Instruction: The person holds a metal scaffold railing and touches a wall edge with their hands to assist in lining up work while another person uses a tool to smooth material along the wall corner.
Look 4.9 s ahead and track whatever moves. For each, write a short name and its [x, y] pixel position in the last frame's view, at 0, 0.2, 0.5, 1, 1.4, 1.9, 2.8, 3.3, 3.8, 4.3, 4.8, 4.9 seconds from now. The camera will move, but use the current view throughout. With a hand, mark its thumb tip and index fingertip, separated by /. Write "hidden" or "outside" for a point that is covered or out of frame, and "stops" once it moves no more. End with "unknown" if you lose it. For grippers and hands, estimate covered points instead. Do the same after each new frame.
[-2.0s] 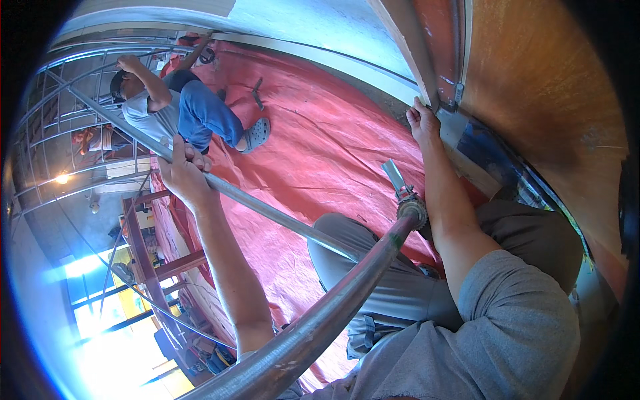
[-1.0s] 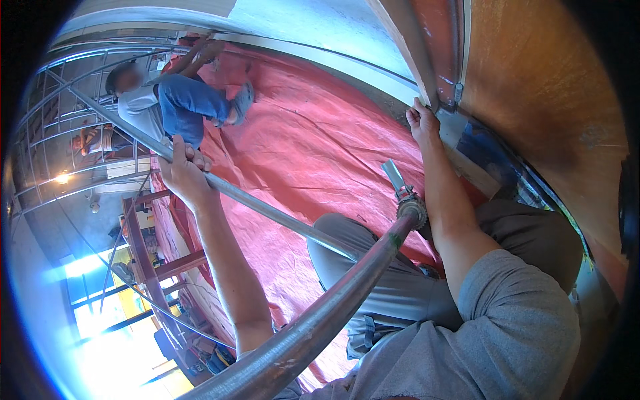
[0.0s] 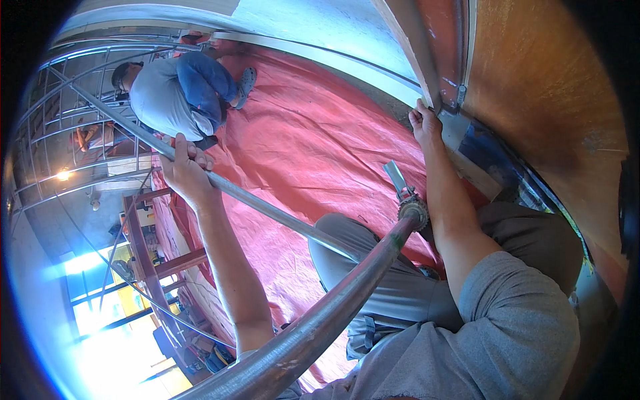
left hand: [181, 136]/[176, 137] [181, 136]/[176, 138] [181, 136]/[175, 136] [180, 138]/[172, 135] [173, 147]/[180, 143] [168, 151]/[171, 144] [182, 135]/[179, 135] stops

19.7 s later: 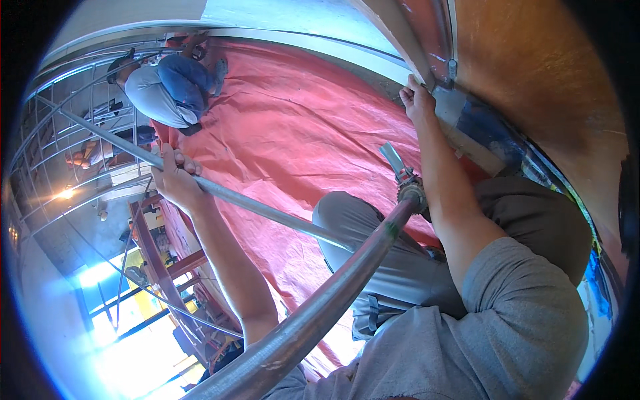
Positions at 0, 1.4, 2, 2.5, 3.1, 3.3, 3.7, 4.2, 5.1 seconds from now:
left hand: [167, 146]/[164, 142] [169, 145]/[171, 145] [172, 140]/[164, 137] [165, 154]/[169, 148] [160, 150]/[166, 162] stops
right hand: [410, 76]/[412, 79] [408, 76]/[412, 79] [415, 84]/[416, 97] [412, 86]/[410, 96] [412, 81]/[409, 88] [413, 81]/[411, 88] [415, 82]/[414, 89] [412, 83]/[411, 91] [410, 82]/[409, 90]

